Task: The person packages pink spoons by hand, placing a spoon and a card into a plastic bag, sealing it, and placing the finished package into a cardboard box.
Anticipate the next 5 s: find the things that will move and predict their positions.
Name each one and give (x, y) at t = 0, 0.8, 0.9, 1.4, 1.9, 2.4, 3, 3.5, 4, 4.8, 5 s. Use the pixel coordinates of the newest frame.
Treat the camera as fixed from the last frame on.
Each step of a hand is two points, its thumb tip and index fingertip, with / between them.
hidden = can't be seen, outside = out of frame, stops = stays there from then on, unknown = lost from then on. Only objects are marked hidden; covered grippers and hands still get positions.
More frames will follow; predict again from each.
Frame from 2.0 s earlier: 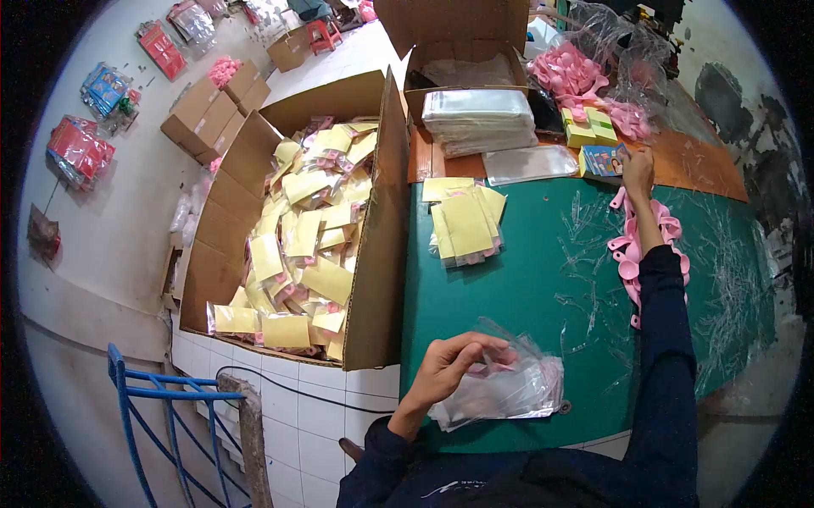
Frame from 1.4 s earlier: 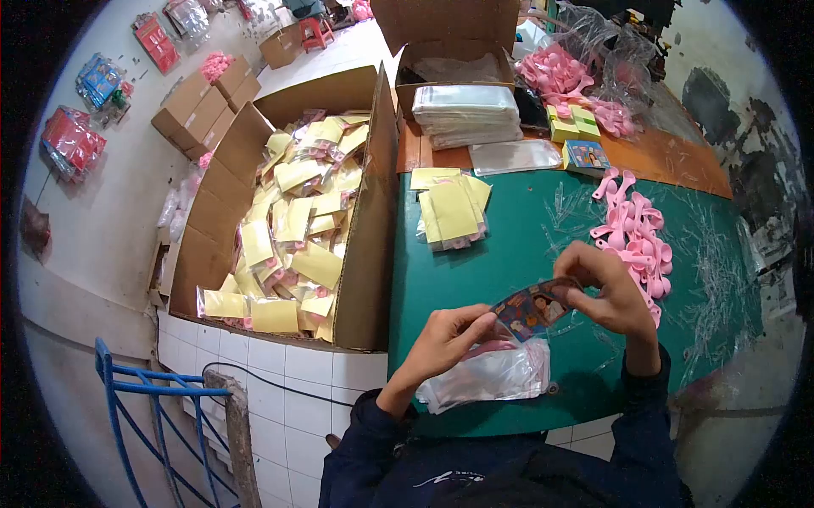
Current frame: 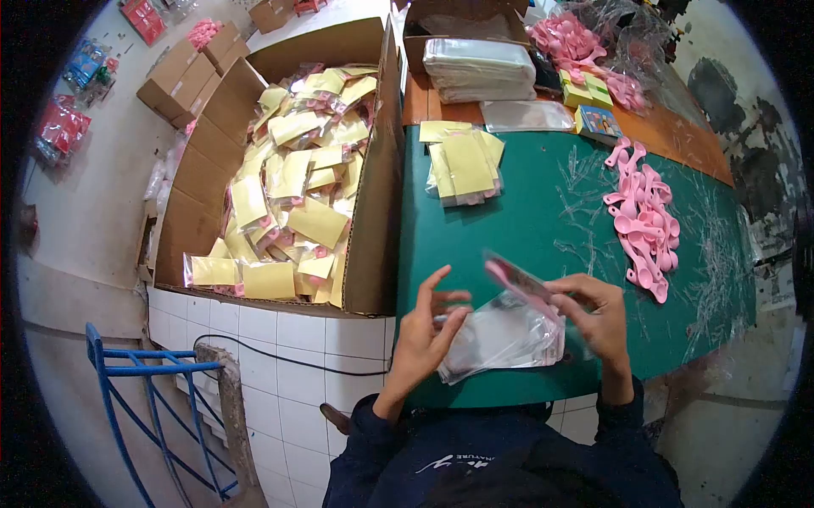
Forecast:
picture card with yellow back: (519, 278) (495, 279) (494, 284) (488, 293) (491, 300) (493, 315) (492, 318) (487, 244) (521, 166) stops
pink plastic spoon: (519, 288) (512, 309) (511, 311) (506, 323) (510, 329) (513, 345) (511, 349) (506, 287) (538, 192) stops
clear plastic bag: (521, 283) (495, 290) (495, 294) (490, 306) (493, 313) (494, 322) (493, 325) (488, 250) (522, 172) stops
left hand: (466, 314)/(450, 270) (482, 347)/(477, 306) (484, 345)/(479, 305) (488, 343)/(498, 321) (486, 358)/(503, 350) (491, 365)/(485, 358) (483, 355)/(473, 343) (487, 288)/(482, 245) (512, 304)/(506, 282) (515, 313)/(518, 304) (507, 314)/(513, 304)
right hand: (547, 309)/(546, 294) (496, 362)/(501, 349) (494, 371)/(497, 358) (670, 213)/(667, 206) (525, 348)/(525, 327) (526, 359)/(529, 349) (524, 346)/(525, 340) (622, 283)/(625, 272) (658, 257)/(657, 245) (577, 302)/(589, 265) (582, 303)/(588, 275)

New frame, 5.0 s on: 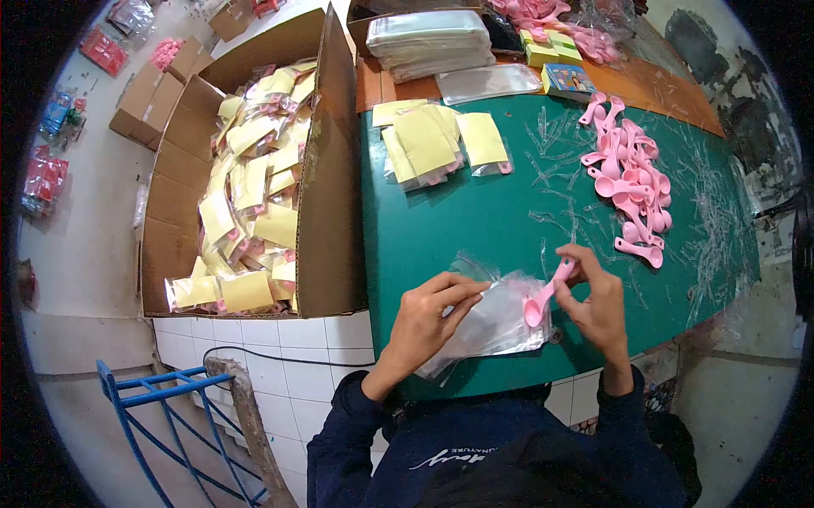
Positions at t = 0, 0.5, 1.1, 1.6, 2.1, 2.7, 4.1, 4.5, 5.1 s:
pink plastic spoon: (548, 292) (529, 279) (529, 288) (518, 293) (460, 294) (455, 293) (485, 331) (478, 306) (488, 258)
clear plastic bag: (464, 305) (464, 309) (475, 295) (477, 301) (475, 261) (477, 262) (495, 312) (499, 292) (491, 252)
picture card with yellow back: hidden hidden hidden hidden (567, 78) (516, 183) (510, 301) (503, 283) (487, 245)
left hand: (477, 300)/(483, 289) (473, 312)/(468, 305) (479, 319)/(470, 287) (482, 298)/(497, 289) (444, 244)/(469, 251) (451, 239)/(473, 245) (486, 311)/(487, 261) (452, 307)/(453, 256) (444, 292)/(425, 247)
right hand: (562, 280)/(565, 249) (550, 280)/(555, 260) (569, 269)/(578, 246) (546, 272)/(556, 244) (573, 71)/(581, 73) (544, 164)/(548, 147) (531, 294)/(535, 274) (532, 295)/(551, 286) (516, 284)/(516, 253)

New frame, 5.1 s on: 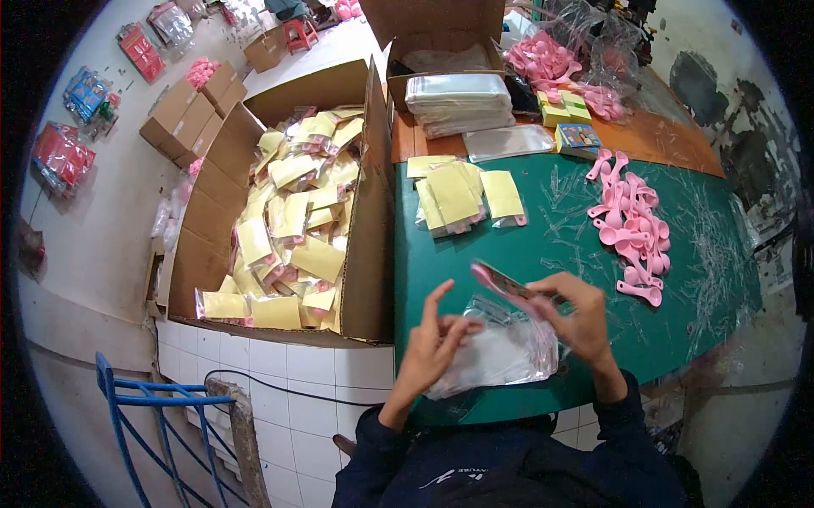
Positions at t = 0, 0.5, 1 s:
clear plastic bag: (509, 288) (475, 299) (476, 301)
picture card with yellow back: (506, 282) (473, 287) (474, 288)
left hand: (467, 323)/(452, 284) (464, 353)/(454, 316) (466, 345)/(460, 310)
right hand: (529, 315)/(530, 289) (492, 361)/(488, 342) (482, 367)/(485, 352)

